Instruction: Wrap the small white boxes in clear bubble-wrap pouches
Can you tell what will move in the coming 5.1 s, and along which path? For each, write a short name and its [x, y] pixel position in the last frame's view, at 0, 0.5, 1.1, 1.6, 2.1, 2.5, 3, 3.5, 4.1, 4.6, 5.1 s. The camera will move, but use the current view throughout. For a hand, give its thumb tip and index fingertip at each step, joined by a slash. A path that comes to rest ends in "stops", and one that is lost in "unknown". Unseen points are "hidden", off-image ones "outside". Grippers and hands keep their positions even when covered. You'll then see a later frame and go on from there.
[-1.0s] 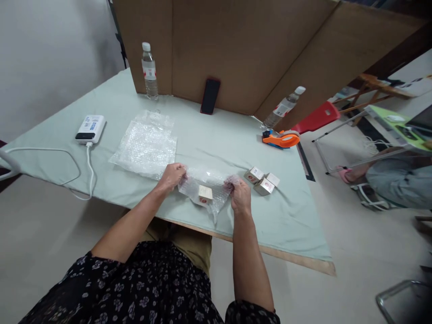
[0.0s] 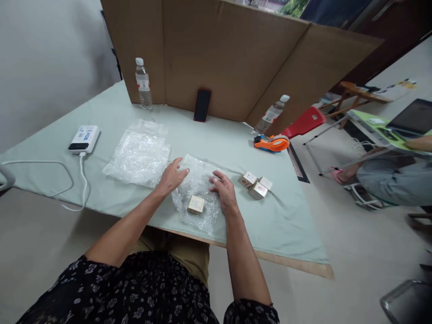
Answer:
small white box: [196, 205] [235, 202] [254, 206] [254, 206] [254, 206] [253, 206] [210, 187] [200, 187] stops
clear bubble-wrap pouch: [198, 193] [201, 194] [201, 190] [198, 188] [204, 185] [198, 186] [198, 186] [198, 186] [198, 186] [198, 186] [203, 176]
left hand: [187, 170]/[181, 159] [179, 195]/[186, 194] [181, 192]/[182, 180] [149, 184]/[149, 174] [193, 206]/[197, 193] [189, 204]/[193, 191] [186, 209]/[190, 197] [186, 209]/[191, 197] [186, 211]/[190, 198] [186, 211]/[193, 199] [200, 182]/[196, 184]
right hand: [215, 179]/[214, 172] [231, 207]/[236, 194] [227, 212]/[228, 203] [222, 172]/[218, 167] [217, 160]/[214, 158] [242, 199]/[246, 190] [205, 191]/[208, 178] [198, 191]/[200, 180] [198, 192]/[200, 180] [206, 205]/[202, 204] [208, 183]/[208, 185]

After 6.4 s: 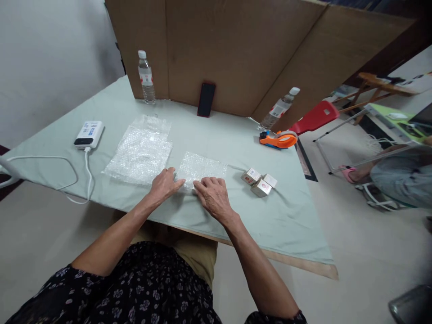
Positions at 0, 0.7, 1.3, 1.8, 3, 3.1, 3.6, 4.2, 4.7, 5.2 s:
clear bubble-wrap pouch: [202, 176] [207, 174] [212, 181] [211, 180] [204, 174] [205, 178] [205, 179] [206, 179] [205, 178] [202, 191]
left hand: [183, 179]/[176, 172] [195, 178]/[191, 177] [200, 186]/[202, 186] [202, 189]/[203, 187] [200, 185]/[207, 175] [200, 187]/[206, 175] [203, 187]/[204, 181] [202, 188]/[210, 180] [200, 184]/[201, 175] [197, 185]/[200, 182]
right hand: [196, 189]/[195, 187] [197, 190]/[196, 187] [222, 196]/[232, 189] [214, 188]/[224, 179] [201, 194]/[202, 170] [208, 188]/[211, 169] [217, 175]/[218, 173] [208, 167]/[215, 170] [208, 164]/[208, 167] [204, 194]/[201, 191]

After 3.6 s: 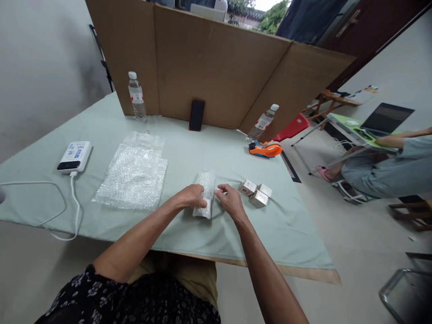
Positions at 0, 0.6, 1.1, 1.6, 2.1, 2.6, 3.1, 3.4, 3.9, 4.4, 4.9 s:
clear bubble-wrap pouch: [204, 195] [205, 195] [205, 195] [203, 210] [200, 206] [203, 201] [200, 202] stops
left hand: [202, 205]/[203, 198] [202, 206]/[209, 196] [199, 202]/[200, 192] [196, 203]/[200, 200] [193, 210]/[200, 197] [203, 201]/[197, 182] [201, 198]/[195, 181] [200, 197]/[195, 180] [199, 194]/[197, 183] [196, 191]/[196, 182] [199, 207]/[199, 185]
right hand: [215, 190]/[215, 188] [205, 182]/[212, 185] [207, 182]/[206, 184] [206, 213]/[202, 210] [206, 209]/[201, 205] [205, 190]/[205, 196] [202, 191]/[199, 192] [200, 184]/[202, 187] [202, 190]/[202, 192] [200, 205]/[199, 202] [201, 205]/[200, 198]

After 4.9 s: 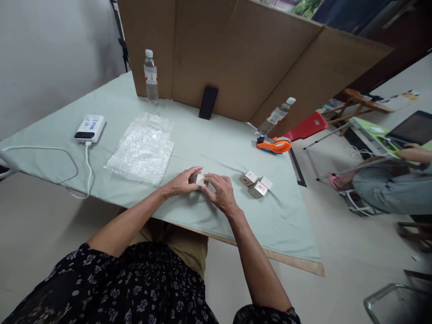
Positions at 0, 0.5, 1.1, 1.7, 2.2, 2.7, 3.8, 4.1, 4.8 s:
small white box: [200, 181] [204, 178] [239, 162] stops
clear bubble-wrap pouch: [200, 181] [204, 178] [238, 162] stops
small white box: [249, 179] [249, 179] [249, 179] [249, 179] [249, 179] [227, 175] [197, 186] [196, 187] [194, 190]
clear bubble-wrap pouch: [140, 156] [140, 156] [140, 156] [142, 157] [194, 179] [197, 183] [194, 182] [194, 181] [193, 177]
left hand: [200, 188]/[203, 168] [202, 182]/[204, 165] [237, 166]/[240, 151] [146, 181]/[155, 173] [197, 204]/[203, 206] [186, 213]/[192, 202] [186, 201]/[188, 203] [186, 194]/[188, 195] [188, 188]/[188, 190]
right hand: [203, 187]/[202, 180] [220, 192]/[220, 187] [219, 196]/[218, 192] [217, 194]/[217, 192] [239, 189]/[242, 182] [226, 179]/[228, 172] [196, 190]/[196, 178] [195, 193]/[194, 181] [198, 192]/[199, 193]

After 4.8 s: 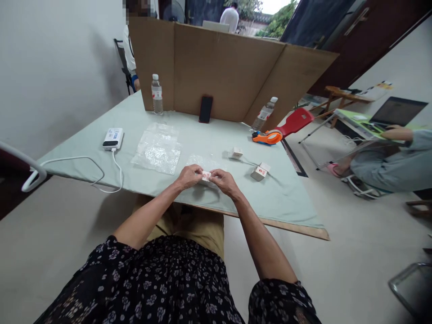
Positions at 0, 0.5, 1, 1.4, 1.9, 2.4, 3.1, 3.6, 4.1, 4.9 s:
clear bubble-wrap pouch: [203, 168] [203, 174] [204, 173] [203, 173] [204, 173] [204, 174] [210, 174] [211, 179] [208, 175] [206, 175]
left hand: [201, 175]/[201, 177] [198, 181]/[198, 181] [199, 180]/[198, 182] [187, 182]/[183, 175] [187, 177]/[180, 183] [189, 181]/[185, 177] [198, 185]/[202, 183] [199, 183]/[203, 185] [200, 184]/[201, 186] [201, 184]/[203, 183]
right hand: [209, 178]/[210, 179] [205, 182]/[207, 184] [203, 190]/[199, 183] [204, 187]/[199, 182] [205, 186]/[199, 182] [205, 188]/[197, 182] [206, 191]/[198, 185] [218, 194]/[226, 186] [211, 182]/[219, 175] [205, 185]/[202, 180]

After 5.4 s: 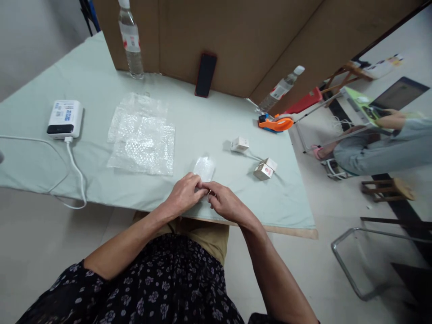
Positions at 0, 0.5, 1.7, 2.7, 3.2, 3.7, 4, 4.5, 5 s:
small white box: [203, 190] [202, 191] [203, 195] [201, 183] [201, 181] [201, 182] [202, 180] [220, 171] [245, 157]
clear bubble-wrap pouch: [204, 174] [203, 178] [203, 194] [202, 181] [201, 178] [201, 181] [201, 178] [220, 171] [245, 157]
left hand: [205, 189]/[199, 191] [200, 191]/[202, 188] [194, 189]/[201, 184] [201, 182]/[200, 163] [201, 184]/[200, 159] [199, 180]/[198, 158] [200, 179]/[198, 159] [206, 181]/[202, 159] [203, 185]/[206, 165]
right hand: [213, 196]/[196, 187] [212, 180]/[213, 176] [200, 205]/[198, 186] [201, 182]/[201, 173] [203, 167]/[200, 166] [206, 174]/[201, 176] [199, 188]/[198, 177] [222, 176]/[223, 164] [245, 161]/[248, 149]

